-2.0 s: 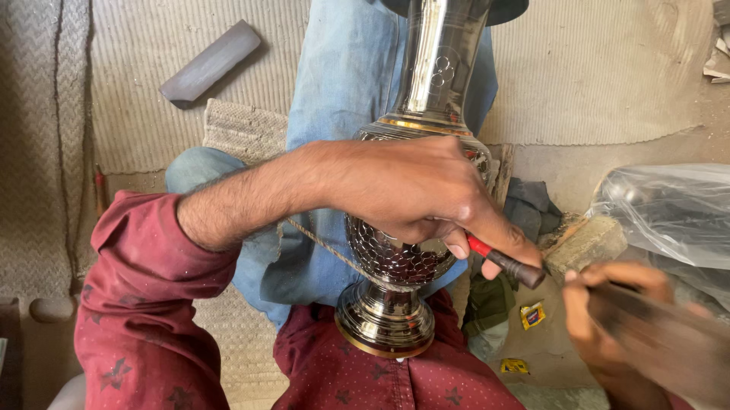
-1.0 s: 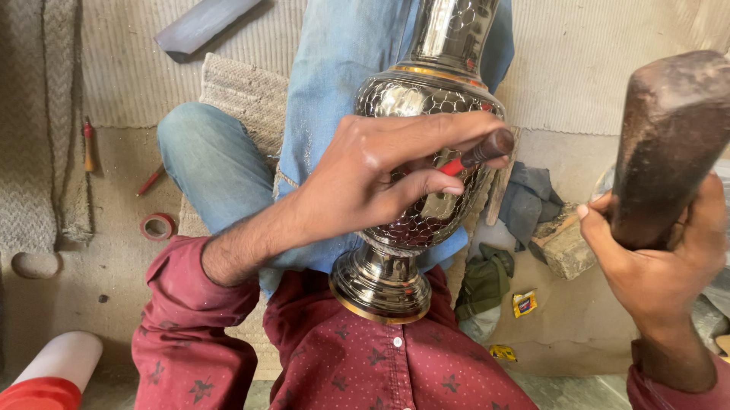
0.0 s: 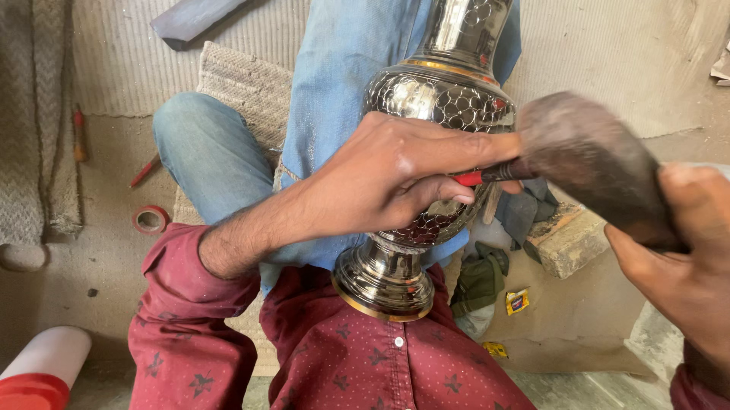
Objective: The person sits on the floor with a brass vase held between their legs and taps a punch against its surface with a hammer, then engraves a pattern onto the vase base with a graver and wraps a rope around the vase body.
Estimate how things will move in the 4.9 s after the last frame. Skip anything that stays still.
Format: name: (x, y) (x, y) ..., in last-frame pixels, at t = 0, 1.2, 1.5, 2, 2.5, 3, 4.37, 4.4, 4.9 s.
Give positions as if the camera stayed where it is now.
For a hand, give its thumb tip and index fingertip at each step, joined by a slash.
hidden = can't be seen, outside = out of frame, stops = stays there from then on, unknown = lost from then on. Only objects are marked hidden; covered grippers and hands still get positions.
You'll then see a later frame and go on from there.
red-banded metal punch: (485, 175) (428, 166) (414, 187) (469, 149) (474, 163) (450, 160) (501, 254) (501, 255) (496, 183)
dark wooden mallet: (599, 169) (622, 72) (530, 149) (624, 123) (605, 128) (673, 80) (669, 335) (668, 334) (683, 236)
left hand: (467, 199)/(526, 139) (437, 182)/(434, 133) (429, 183)/(411, 143) (468, 173)/(484, 96) (468, 180)/(492, 122) (456, 176)/(450, 118) (466, 253)/(553, 256) (467, 257)/(554, 262) (478, 200)/(522, 153)
right hand: (621, 218)/(653, 190) (647, 180)/(625, 104) (650, 200)/(597, 124) (644, 200)/(667, 169) (635, 203)/(643, 193) (635, 185)/(643, 179) (579, 272)/(609, 270) (579, 275)/(610, 273) (629, 239)/(658, 238)

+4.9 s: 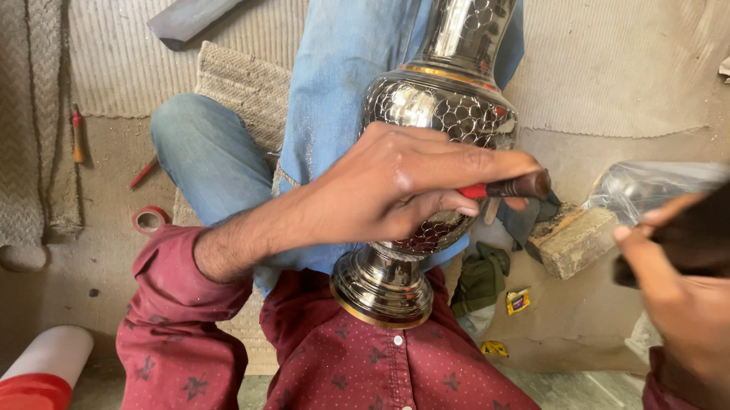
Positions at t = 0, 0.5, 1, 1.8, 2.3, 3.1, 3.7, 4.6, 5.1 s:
red-banded metal punch: (496, 189) (463, 169) (421, 170) (487, 189) (506, 243) (467, 169) (497, 233) (498, 209) (447, 164)
dark wooden mallet: (687, 239) (644, 107) (564, 75) (692, 163) (702, 302) outside (629, 257) (712, 226) (718, 51)
left hand: (479, 206)/(523, 160) (454, 185)/(474, 131) (436, 180)/(420, 137) (479, 212)/(514, 152) (473, 242)/(545, 235) (460, 198)/(482, 126) (481, 246)/(557, 217) (477, 230)/(544, 181) (448, 186)/(448, 128)
right hand: (632, 242)/(661, 242) (638, 200)/(659, 204) (637, 161)/(655, 155) (651, 224)/(669, 213) (623, 277)/(654, 278) (704, 233)/outside (640, 273)/(673, 265) (667, 261)/(693, 239) (683, 174)/(691, 154)

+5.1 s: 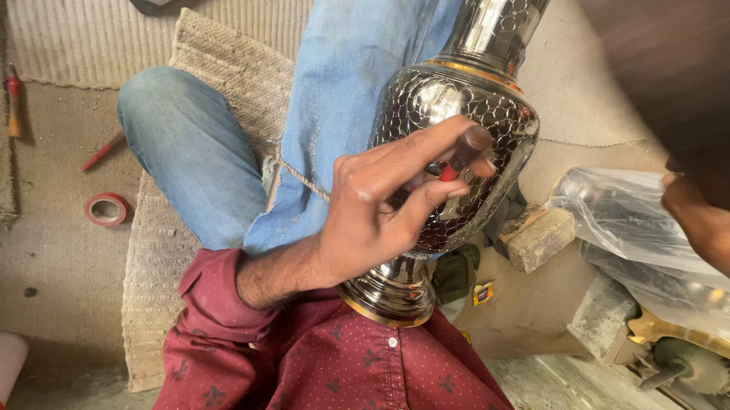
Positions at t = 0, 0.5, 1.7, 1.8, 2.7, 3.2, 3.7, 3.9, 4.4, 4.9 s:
red-banded metal punch: (456, 163) (433, 176) (513, 215) (510, 221) (442, 159) (484, 195) (483, 202) (456, 189) (457, 194) (504, 235)
dark wooden mallet: (673, 74) (553, 131) (659, 252) (717, 286) (644, 76) (648, 149) (654, 187) (604, 150) (574, 170) (682, 287)
left hand: (453, 184)/(462, 127) (453, 183)/(440, 132) (486, 239)/(569, 199) (476, 241)/(561, 204) (446, 186)/(450, 126) (473, 211)/(504, 161) (467, 219)/(502, 176) (458, 207)/(474, 150) (464, 213)/(478, 174) (476, 239)/(553, 220)
right hand: (638, 180)/(645, 163) (639, 166)/(641, 156) (629, 267)/(720, 272) (640, 269)/(713, 261) (647, 175)/(659, 154) (623, 199)/(621, 174) (636, 237)/(649, 243) (640, 214)/(634, 205) (632, 210)/(637, 208) (629, 261)/(643, 263)

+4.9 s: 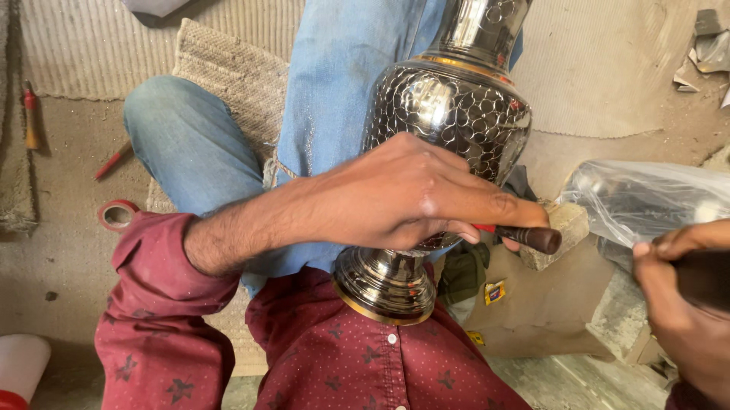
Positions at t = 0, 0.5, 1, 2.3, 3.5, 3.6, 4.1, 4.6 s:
red-banded metal punch: (504, 231) (492, 215) (449, 380) (473, 130) (468, 126) (468, 125) (428, 133) (470, 132)
dark wooden mallet: (703, 282) (622, 226) (638, 246) (612, 224) (669, 59) (662, 56) (630, 40) (650, 41)
left hand: (476, 235)/(554, 214) (466, 226)/(529, 193) (429, 362)/(428, 339) (462, 165)/(502, 84) (468, 151)/(491, 73) (469, 150)/(486, 79) (447, 151)/(419, 90) (478, 153)/(481, 76)
right hand: (645, 256)/(660, 258) (640, 253)/(658, 258) (534, 230)/(651, 204) (524, 237)/(578, 203) (635, 154)/(652, 154) (639, 142)/(656, 142) (639, 139)/(652, 141) (649, 152)/(659, 155)

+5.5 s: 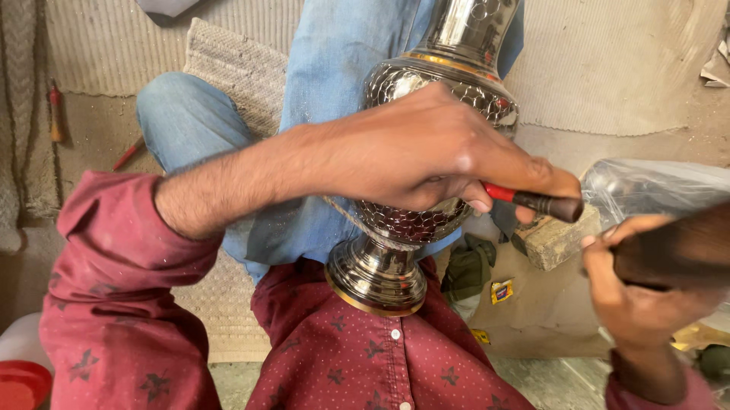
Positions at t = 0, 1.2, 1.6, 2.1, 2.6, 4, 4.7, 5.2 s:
red-banded metal punch: (520, 198) (480, 157) (430, 147) (436, 140) (505, 173) (507, 248) (497, 185) (435, 156)
dark wooden mallet: (679, 251) (699, 108) (581, 91) (694, 54) (713, 188) (644, 324) (676, 186) (670, 53)
left hand: (472, 197)/(576, 178) (451, 173)/(502, 111) (440, 162)/(433, 103) (450, 172)/(447, 108) (477, 185)/(545, 135) (466, 253)/(566, 268) (456, 190)/(532, 156) (441, 173)/(438, 120)
right hand: (594, 244)/(675, 232) (636, 204)/(651, 211) (672, 154)/(648, 82) (679, 199)/(683, 148) (642, 243)/(673, 232) (600, 272)/(629, 280) (643, 235)/(682, 233) (672, 152)/(682, 151)

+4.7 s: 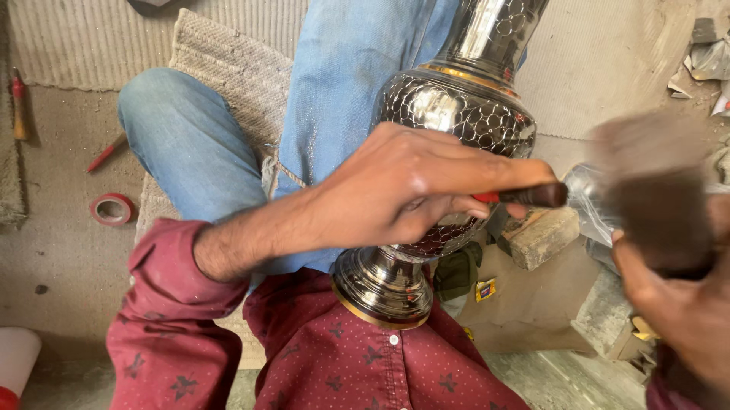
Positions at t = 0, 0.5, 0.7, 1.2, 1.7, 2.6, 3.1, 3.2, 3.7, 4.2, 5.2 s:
red-banded metal punch: (508, 197) (446, 166) (424, 170) (399, 160) (419, 163) (506, 236) (501, 224) (497, 213) (454, 169) (392, 160) (295, 225)
dark wooden mallet: (656, 194) (647, 66) (540, 77) (489, 54) (524, 97) (712, 313) (636, 277) (712, 237) (653, 95) (494, 34) (369, 329)
shiny engraved metal vase: (445, 157) (445, 157) (445, 157) (445, 157) (445, 157) (445, 157) (445, 157) (445, 157) (445, 157) (445, 157) (366, 131)
left hand: (463, 199)/(546, 171) (449, 182)/(450, 131) (436, 186)/(424, 139) (424, 179)/(387, 138) (433, 185)/(419, 138) (473, 253)/(563, 239) (472, 238)/(543, 211) (470, 215)/(540, 192) (452, 192)/(471, 145) (416, 180)/(399, 141) (313, 235)/(286, 201)
right hand: (625, 239)/(660, 238) (646, 159)/(655, 158) (633, 131)/(636, 122) (654, 117)/(592, 62) (698, 134)/(590, 49) (627, 273)/(665, 274) (620, 265)/(646, 258) (624, 257)/(651, 244) (645, 174)/(655, 126) (601, 91)/(523, 26) (401, 344)/(389, 305)

